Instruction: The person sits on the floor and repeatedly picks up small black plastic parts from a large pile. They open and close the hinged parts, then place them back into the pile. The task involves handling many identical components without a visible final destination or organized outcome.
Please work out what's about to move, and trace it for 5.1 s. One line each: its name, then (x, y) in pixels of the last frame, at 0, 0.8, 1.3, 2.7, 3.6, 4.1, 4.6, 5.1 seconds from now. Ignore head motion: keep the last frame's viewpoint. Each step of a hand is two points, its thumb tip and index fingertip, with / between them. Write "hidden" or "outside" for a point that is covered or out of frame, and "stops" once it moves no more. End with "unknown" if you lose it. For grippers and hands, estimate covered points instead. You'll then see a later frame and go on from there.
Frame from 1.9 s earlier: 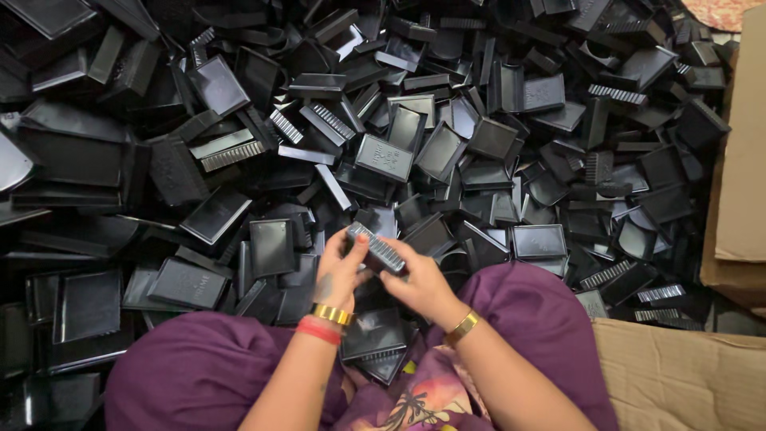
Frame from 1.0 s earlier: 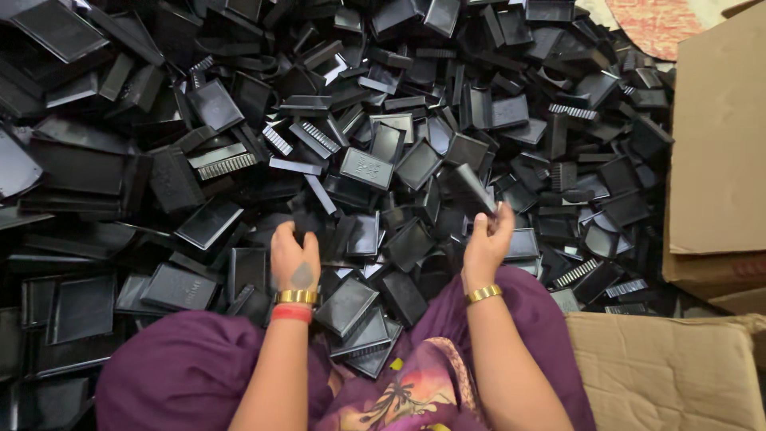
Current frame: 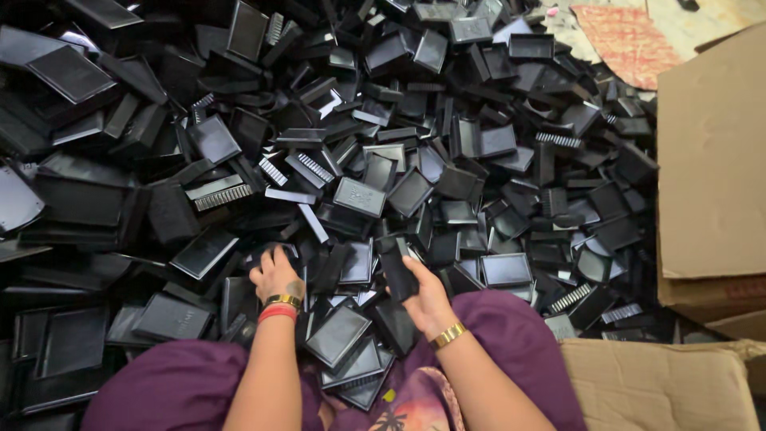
black plastic case half: (397, 268) (391, 277) (389, 280) (413, 379) stops
black plastic case half: hidden hidden hidden hidden (403, 263) (369, 238) (356, 231) (355, 335)
black plastic case half: (312, 223) (312, 223) (312, 223) (312, 223) (317, 236) (373, 255) hidden hidden
left hand: (289, 275)/(276, 242) (294, 279)/(280, 244) (296, 274)/(270, 242) (294, 275)/(279, 238) (319, 262)/(302, 237) (389, 277)/(361, 244) (390, 273)/(371, 246) (382, 268)/(385, 269)
right hand: (408, 259)/(396, 259) (397, 271)/(386, 261) (393, 273)/(384, 263) (378, 306)/(369, 304) (414, 251)/(393, 251) (402, 255)/(393, 233) (399, 255)/(390, 238) (447, 233)/(432, 234)

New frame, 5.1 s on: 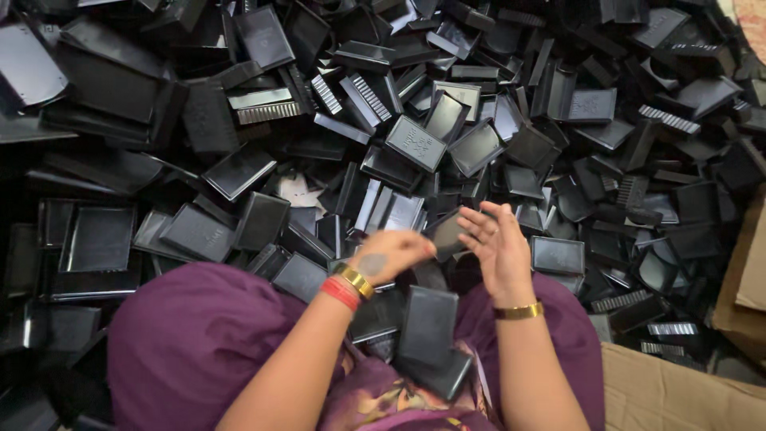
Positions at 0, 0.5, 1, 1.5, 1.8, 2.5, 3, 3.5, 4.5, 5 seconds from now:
black plastic case half: hidden (440, 226) (474, 216) (440, 224) (439, 235) (429, 224) (430, 278) stops
black plastic case half: hidden hidden (277, 86) (378, 177) (401, 218) hidden hidden hidden hidden hidden
black plastic case half: hidden hidden hidden hidden hidden hidden hidden (518, 232) (452, 222) (442, 191)
black plastic case half: hidden hidden hidden hidden hidden hidden hidden (313, 179) (388, 223) (398, 227)
left hand: (418, 235)/(420, 236) (402, 225)/(396, 220) (284, 106)/(283, 99) (389, 206)/(360, 196) (410, 238)/(390, 216) (370, 185)/(367, 178) (368, 164)/(366, 146) (334, 192)/(325, 173) (398, 237)/(386, 196) (409, 244)/(391, 189)
right hand: (500, 214)/(480, 210) (445, 239)/(441, 214) (510, 220)/(472, 195) (453, 222)/(429, 202) (437, 241)/(433, 213) (442, 233)/(441, 216) (420, 250)/(438, 208) (465, 226)/(482, 202) (439, 239)/(423, 220) (446, 238)/(431, 218)

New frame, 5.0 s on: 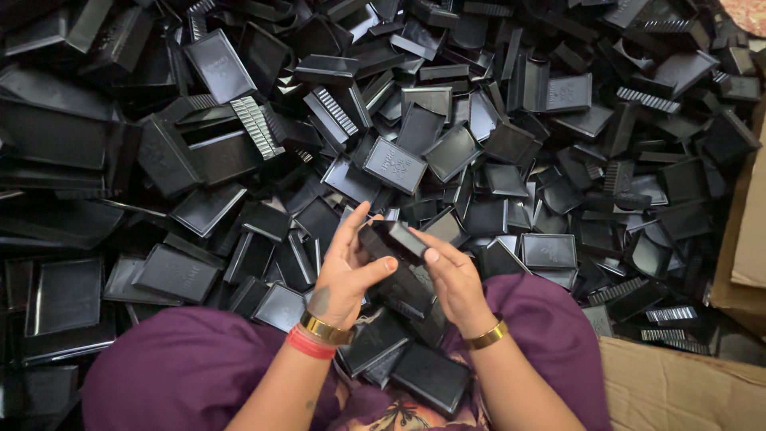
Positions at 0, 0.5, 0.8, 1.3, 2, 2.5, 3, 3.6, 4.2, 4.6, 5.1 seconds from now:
black plastic case half: (400, 243) (410, 236) (426, 360) stops
black plastic case half: hidden hidden hidden (442, 258) (422, 230) (412, 229) (403, 227) (454, 423) stops
black plastic case half: hidden hidden (318, 209) (399, 248) (388, 220) (392, 223) hidden hidden hidden hidden hidden
black plastic case half: hidden hidden hidden hidden hidden hidden hidden hidden (451, 232) (463, 219) (430, 240)
black plastic case half: hidden hidden hidden hidden hidden hidden hidden hidden (371, 204) (422, 216) (421, 239)
left hand: (390, 264)/(367, 207) (378, 233)/(379, 221) (321, 204)/(307, 192) (394, 245)/(385, 219) (373, 224)/(363, 197) (417, 241)/(364, 194) (400, 231)/(391, 213) (419, 253)/(408, 245) (380, 212)/(375, 195) (393, 204)/(398, 202) (415, 230)/(410, 212)
right hand: (429, 251)/(412, 231) (430, 241)/(433, 217) (434, 319)/(407, 311) (450, 251)/(413, 226) (441, 239)/(422, 211) (422, 251)/(419, 215) (415, 259)/(419, 217) (492, 214)/(474, 214) (444, 228)/(437, 216) (467, 221)/(448, 213) (441, 235)/(441, 204)

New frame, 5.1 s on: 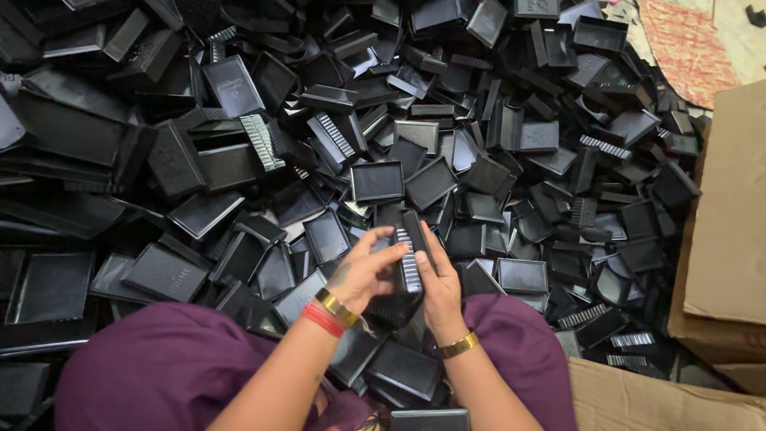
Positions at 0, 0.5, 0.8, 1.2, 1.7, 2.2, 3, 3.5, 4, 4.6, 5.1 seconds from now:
black plastic case half: (415, 248) (404, 248) (413, 243) (439, 427) stops
black plastic case half: hidden hidden hidden hidden hidden (300, 219) (308, 214) (436, 234) (438, 239) (405, 336) hidden
black plastic case half: hidden hidden hidden hidden hidden hidden hidden hidden (375, 199) (328, 249) hidden
left hand: (399, 247)/(396, 233) (403, 252)/(393, 218) (410, 241)/(387, 231) (278, 235)/(271, 215) (322, 224)/(313, 203) (318, 233)/(303, 230) (305, 238)/(302, 229) (412, 248)/(412, 246) (374, 218)/(362, 182) (314, 227)/(310, 223) (351, 253)/(340, 221)
right hand: (423, 253)/(424, 226) (424, 265)/(410, 236) (419, 260)/(427, 240) (430, 293)/(403, 267) (382, 293)/(387, 254) (379, 302)/(376, 276) (376, 303)/(373, 280) (444, 241)/(436, 231) (471, 245)/(457, 211) (405, 282)/(392, 244) (445, 279)/(434, 248)

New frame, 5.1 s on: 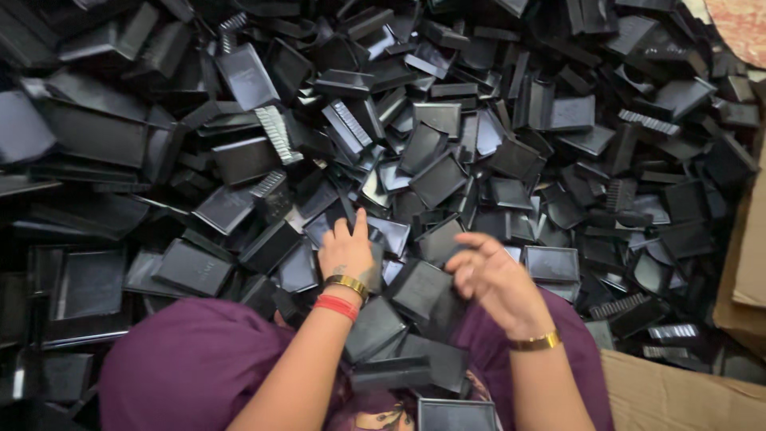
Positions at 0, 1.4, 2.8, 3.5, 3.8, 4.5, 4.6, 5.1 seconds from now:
black plastic case half: hidden hidden (386, 240) (377, 256) (382, 245) (426, 256) (431, 263) (469, 294)
left hand: (371, 243)/(360, 210) (356, 237)/(347, 204) (383, 259)/(379, 233) (369, 232)/(390, 231) (344, 217)/(379, 209) (427, 264)/(432, 230) (423, 267)/(427, 230) (433, 282)/(430, 250)
right hand: (468, 270)/(457, 238) (459, 278)/(449, 251) (584, 303)/(611, 308) (510, 242)/(511, 241) (533, 270)/(581, 237) (445, 320)/(446, 264) (436, 329)/(437, 268) (481, 330)/(489, 269)

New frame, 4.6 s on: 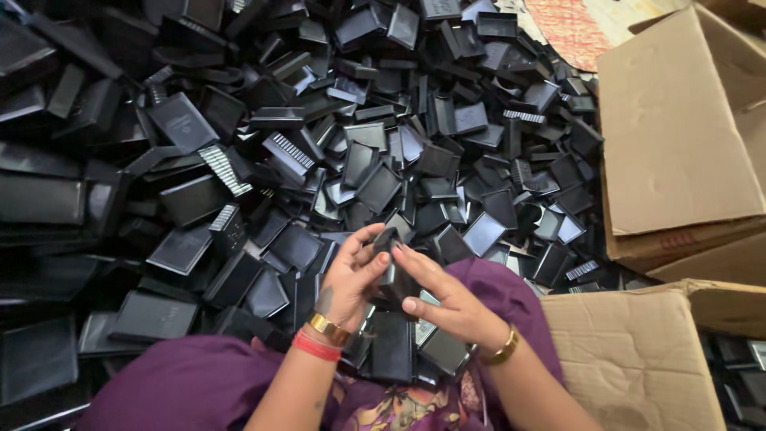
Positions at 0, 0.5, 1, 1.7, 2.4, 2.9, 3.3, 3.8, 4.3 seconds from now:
black plastic case half: (389, 254) (426, 271) (418, 272) (419, 274) (396, 375) hidden hidden hidden hidden
black plastic case half: hidden hidden hidden hidden hidden (382, 260) (370, 246) (370, 233) (362, 240)
black plastic case half: hidden hidden hidden hidden hidden hidden (182, 210) (361, 253) hidden
left hand: (383, 256)/(380, 227) (395, 264)/(386, 241) (409, 285)/(407, 234) (415, 273)/(400, 247) (247, 203)/(215, 196) (315, 219)/(314, 222) (214, 241)/(193, 228) (363, 247)/(338, 230) (353, 230)/(335, 235)
right hand: (407, 301)/(396, 253) (443, 292)/(437, 245) (431, 286)/(417, 252) (423, 305)/(409, 242) (418, 323)/(385, 303) (384, 254)/(367, 230) (383, 236)/(362, 228) (378, 242)/(367, 220) (369, 263)/(368, 236)

